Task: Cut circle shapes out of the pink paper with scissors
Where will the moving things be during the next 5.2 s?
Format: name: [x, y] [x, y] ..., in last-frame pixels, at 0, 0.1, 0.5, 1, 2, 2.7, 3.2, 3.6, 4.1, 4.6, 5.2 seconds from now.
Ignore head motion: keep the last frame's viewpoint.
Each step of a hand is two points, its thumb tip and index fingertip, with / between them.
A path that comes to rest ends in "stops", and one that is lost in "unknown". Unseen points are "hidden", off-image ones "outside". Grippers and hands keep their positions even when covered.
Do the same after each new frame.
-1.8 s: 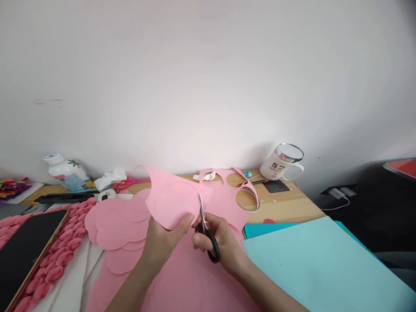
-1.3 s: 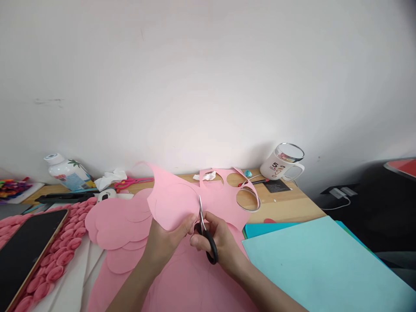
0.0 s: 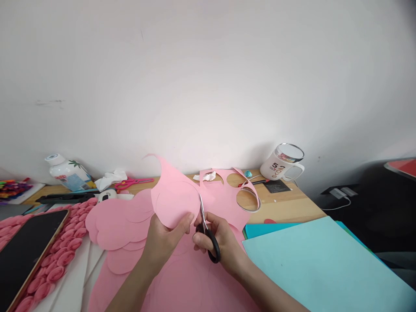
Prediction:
left hand: [191, 215]/[185, 229] [190, 214]/[185, 231] [194, 218]/[190, 229] [194, 217]/[187, 233] [190, 215]/[182, 236] [194, 216]/[186, 229] [192, 215]/[181, 230] [191, 214]/[181, 238] [197, 218]/[186, 237] [195, 218]/[184, 237] [191, 215]/[182, 234]
right hand: [189, 240]/[196, 229] [188, 240]/[196, 229] [189, 239]/[196, 226] [190, 238]/[197, 227] [188, 237]/[197, 229] [189, 235]/[208, 228] [189, 233]/[201, 226] [187, 235]/[199, 227] [190, 238]/[198, 220] stops

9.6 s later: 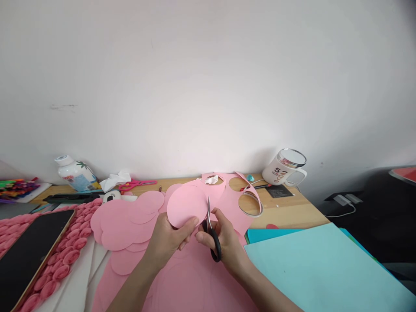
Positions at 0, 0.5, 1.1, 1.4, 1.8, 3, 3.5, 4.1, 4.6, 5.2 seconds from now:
black-handled scissors: [210, 229] [210, 228] [210, 228] [210, 227] [208, 229] [218, 220] [217, 221] [216, 222] [210, 227] [209, 229]
pink paper circle piece: [188, 205] [188, 205] [187, 203] [187, 202] [185, 205] [201, 194] [199, 195] [197, 197] [187, 207] [187, 206]
left hand: [196, 219]/[186, 240] [196, 218]/[185, 237] [194, 217]/[181, 235] [194, 215]/[182, 236] [197, 215]/[192, 239] [204, 227]/[196, 201] [207, 227]/[193, 202] [204, 225]/[195, 198] [199, 219]/[200, 223] [198, 218]/[200, 218]
right hand: [193, 237]/[204, 217] [193, 235]/[204, 217] [196, 231]/[203, 217] [197, 232]/[203, 217] [192, 236]/[203, 221] [204, 215]/[212, 215] [203, 216]/[211, 215] [201, 219]/[211, 218] [193, 233]/[211, 225] [193, 237]/[213, 227]

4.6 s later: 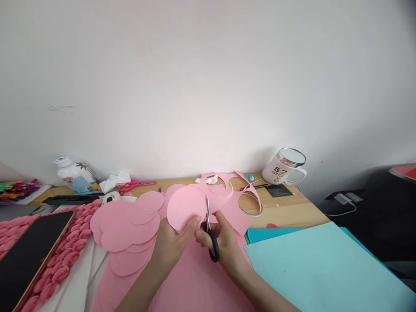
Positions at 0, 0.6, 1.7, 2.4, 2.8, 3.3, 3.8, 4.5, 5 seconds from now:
curved pink paper offcut: [220, 200] [220, 203] [218, 206] [216, 209] [216, 210] [213, 209] [214, 212] stops
left hand: [199, 220]/[200, 223] [198, 218]/[199, 218] [195, 215]/[194, 220] [198, 220]/[186, 242] [197, 219]/[182, 237] [196, 218]/[184, 241] [196, 220]/[183, 239] [194, 219]/[182, 237] [194, 217]/[188, 238]
right hand: [193, 234]/[210, 226] [192, 238]/[213, 227] [192, 234]/[212, 228] [193, 239]/[208, 232] [192, 236]/[205, 241] [192, 235]/[204, 233] [193, 236]/[202, 219] [194, 233]/[202, 212] [193, 234]/[202, 214]

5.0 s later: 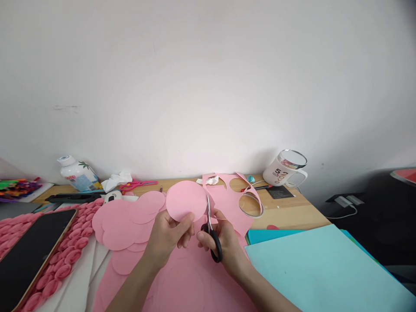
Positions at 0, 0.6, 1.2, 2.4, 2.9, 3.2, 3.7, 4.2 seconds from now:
left hand: [195, 217]/[189, 237] [195, 219]/[185, 240] [197, 220]/[187, 241] [195, 216]/[190, 238] [194, 216]/[182, 234] [195, 218]/[183, 233] [195, 217]/[182, 234] [193, 215]/[180, 231]
right hand: [194, 234]/[203, 215] [194, 235]/[205, 210] [194, 234]/[205, 209] [193, 233]/[200, 219] [194, 234]/[205, 223] [194, 234]/[218, 227] [195, 231]/[218, 227] [194, 230]/[212, 225]

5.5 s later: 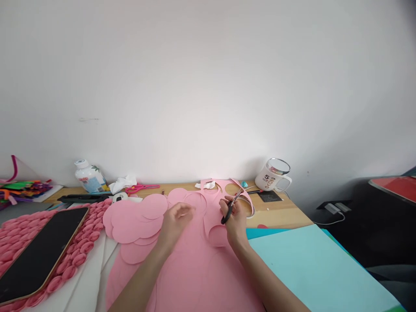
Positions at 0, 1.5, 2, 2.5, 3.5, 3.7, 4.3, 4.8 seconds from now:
black-handled scissors: [230, 208] [235, 224] [237, 206] [236, 204] [232, 195] [235, 201] [234, 193] [235, 190]
pink paper sheet with round holes: [216, 208] [220, 206] [219, 208] [219, 205] [210, 205] [209, 218] [207, 219] [203, 214]
left hand: [190, 211]/[192, 210] [208, 239]/[207, 244] outside unknown
right hand: [221, 200]/[224, 199] [230, 223]/[229, 219] [232, 208]/[233, 201] [236, 206]/[232, 200] [228, 199]/[227, 193] [228, 206]/[228, 199] [220, 192]/[230, 191] [230, 178]/[239, 182]

